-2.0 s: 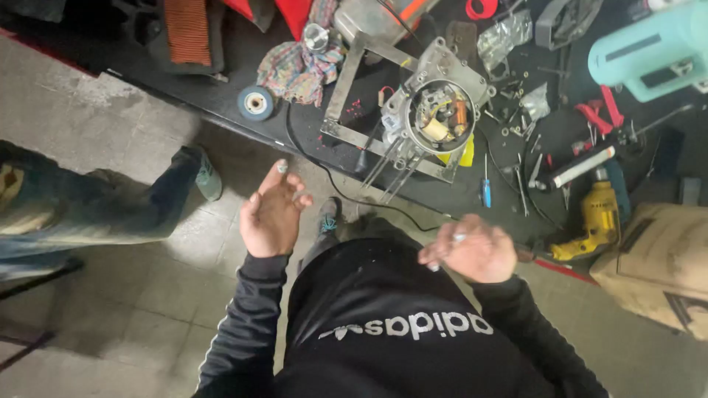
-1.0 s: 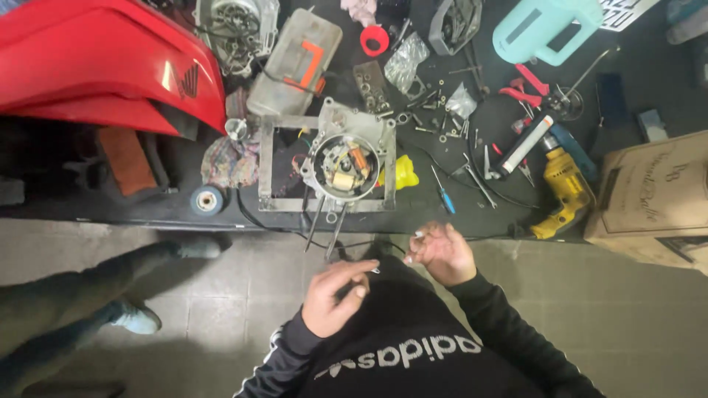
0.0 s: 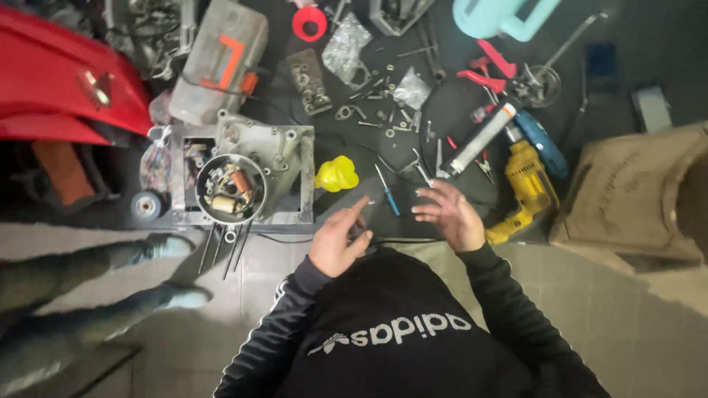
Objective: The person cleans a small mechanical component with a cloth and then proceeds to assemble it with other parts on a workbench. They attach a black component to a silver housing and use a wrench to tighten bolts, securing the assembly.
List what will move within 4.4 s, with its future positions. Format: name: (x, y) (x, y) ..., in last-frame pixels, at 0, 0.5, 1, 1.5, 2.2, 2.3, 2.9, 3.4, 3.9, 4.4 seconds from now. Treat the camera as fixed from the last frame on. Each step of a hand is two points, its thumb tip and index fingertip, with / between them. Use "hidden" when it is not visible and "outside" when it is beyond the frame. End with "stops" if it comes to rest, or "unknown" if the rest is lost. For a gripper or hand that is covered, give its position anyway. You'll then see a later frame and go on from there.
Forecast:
pink cloth: (303, 3) (303, 3) (303, 3) outside outside (417, 76) (397, 95) (408, 136) (414, 143) (452, 131)
left hand: (368, 235)/(366, 199) (278, 298)/(291, 257) outside outside outside (384, 80)/(391, 5) (358, 90)/(356, 61) (380, 111)/(390, 86) (400, 134)/(403, 111) (438, 223)/(437, 160)
right hand: (462, 196)/(433, 183) (437, 180)/(409, 171) (454, 195)/(430, 176) (506, 303)/(483, 273) (544, 110)/(519, 42) (545, 115)/(514, 41) (498, 172)/(479, 85) (427, 151)/(395, 136) (415, 189)/(417, 142) (450, 117)/(444, 101)

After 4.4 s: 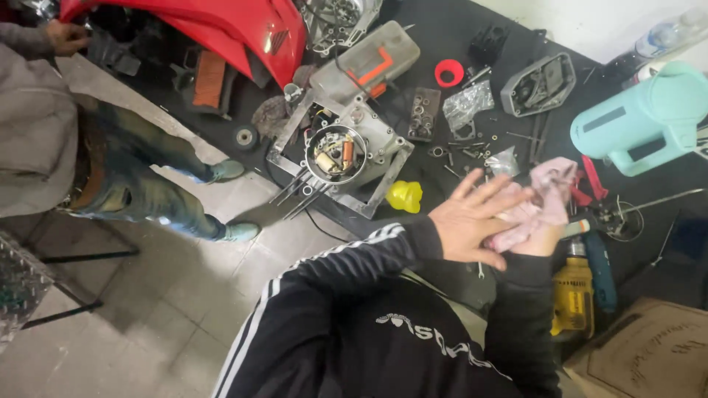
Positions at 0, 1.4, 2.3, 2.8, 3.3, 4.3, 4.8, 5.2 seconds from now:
pink cloth: (542, 201) (628, 292) (534, 253) (532, 237) (528, 241) (569, 199) stops
left hand: (497, 271)/(522, 216) (512, 294)/(543, 261) (507, 250)/(536, 248) (546, 240)/(565, 225) (528, 279)/(549, 251) (401, 222)/(420, 218) (377, 278)/(377, 267) (310, 283)/(305, 273)
right hand: (549, 187)/(548, 172) (563, 259)/(562, 228) (537, 257)/(552, 246) (524, 256)/(530, 243) (559, 273)/(526, 237) (571, 201)/(592, 194) (490, 227)/(495, 219) (424, 272)/(428, 270)

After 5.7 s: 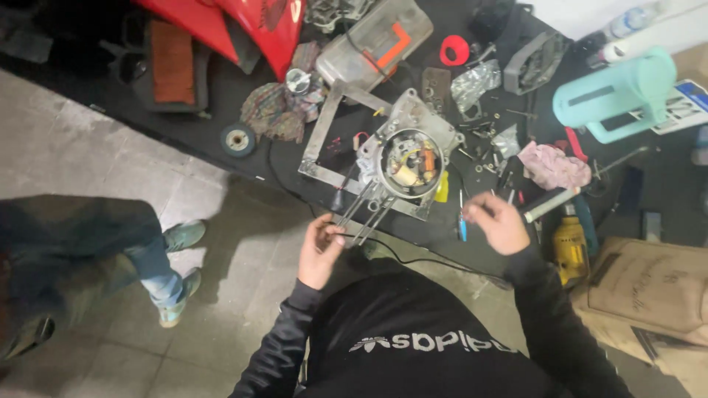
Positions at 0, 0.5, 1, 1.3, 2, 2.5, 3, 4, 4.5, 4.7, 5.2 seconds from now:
silver engine housing with studs: (410, 153) (407, 155) (398, 173) (399, 179) (402, 168) (400, 169) (406, 167) (414, 163) (413, 163) (413, 162) (408, 159)
left hand: (340, 239)/(331, 217) (353, 249)/(340, 208) (364, 249)/(337, 219) (389, 267)/(357, 239) (398, 253)/(382, 235) (398, 255)/(387, 230) (352, 240)/(342, 215) (374, 199)/(378, 175) (372, 198)/(374, 174) (370, 198)/(372, 175) (357, 196)/(360, 177)
right hand: (470, 211)/(465, 211) (432, 103)/(421, 100) (398, 116)/(388, 104) (415, 115)/(395, 102) (417, 111)/(400, 102) (415, 113)/(398, 103) (495, 121)/(481, 122) (424, 230)/(409, 183) (427, 226)/(403, 190) (450, 204)/(431, 170) (447, 215)/(433, 198)

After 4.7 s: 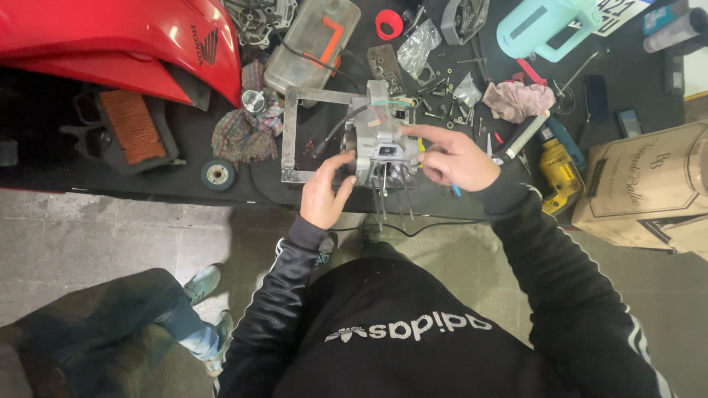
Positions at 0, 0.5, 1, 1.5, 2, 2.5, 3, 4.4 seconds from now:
pink cloth: (518, 101) (518, 101) (518, 101) (518, 101) (518, 101) (518, 101) (518, 101) (553, 79)
left hand: (353, 180)/(348, 158) (340, 181)/(337, 162) (330, 187)/(329, 171) (323, 192)/(321, 176) (322, 193)/(320, 178) (323, 195)/(321, 181) (302, 194)/(298, 182) (320, 204)/(303, 198)
right hand: (424, 161)/(398, 136) (425, 171)/(408, 160) (406, 163)/(392, 153) (430, 151)/(413, 144) (407, 156)/(387, 148) (404, 152)/(405, 147) (467, 233)/(461, 229) (508, 118)/(517, 108)

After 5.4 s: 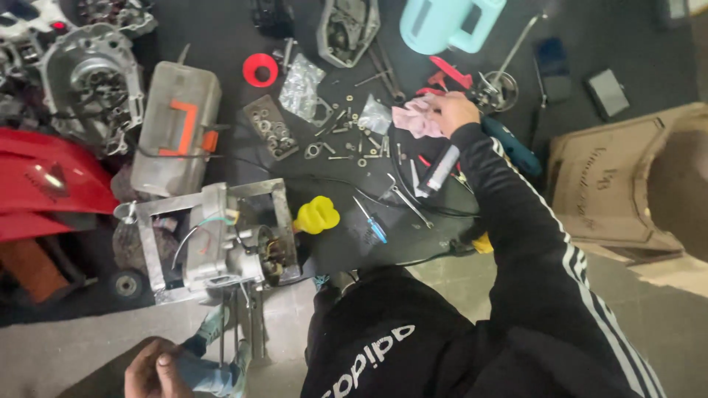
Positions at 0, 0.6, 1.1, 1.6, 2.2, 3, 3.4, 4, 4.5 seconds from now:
black component with metal flange: (288, 53) (288, 53) (280, 52) (338, 110) (344, 294) (315, 363) (317, 336) (320, 328) (287, 386)
right hand: (429, 116)/(430, 105) (303, 68)/(306, 47) (275, 71)/(277, 29) (339, 126)/(313, 81) (361, 276)/(351, 259) (316, 92)/(317, 88) (379, 135)/(378, 137) (363, 261)/(357, 259) (362, 251)/(356, 247)

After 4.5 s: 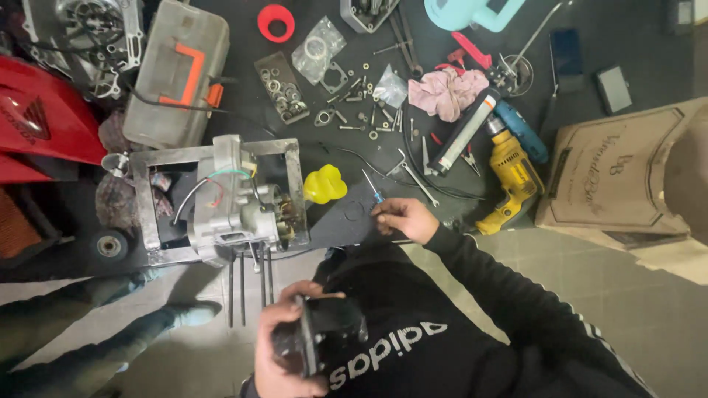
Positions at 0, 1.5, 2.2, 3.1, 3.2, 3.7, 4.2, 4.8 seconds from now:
black component with metal flange: (319, 334) (177, 344) (233, 337) (214, 344) (199, 333) (215, 309) (244, 313) (239, 310)
small bolt: (382, 219) (355, 228) hidden (321, 272) (334, 264) (313, 250) (285, 273) (263, 273)
left hand: (327, 387)/(296, 307) (214, 358)/(134, 324) (177, 377)/(208, 294) (260, 340)/(191, 322) (244, 323)/(165, 313) (257, 302)/(191, 299) (286, 321)/(212, 332) (275, 311)/(213, 316)
right hand: (381, 218)/(375, 213) (351, 238)/(350, 228) (301, 350)/(286, 339) (325, 288)/(320, 282) (334, 262)/(329, 256) (310, 259)/(302, 251) (284, 278)/(285, 267) (270, 276)/(257, 277)

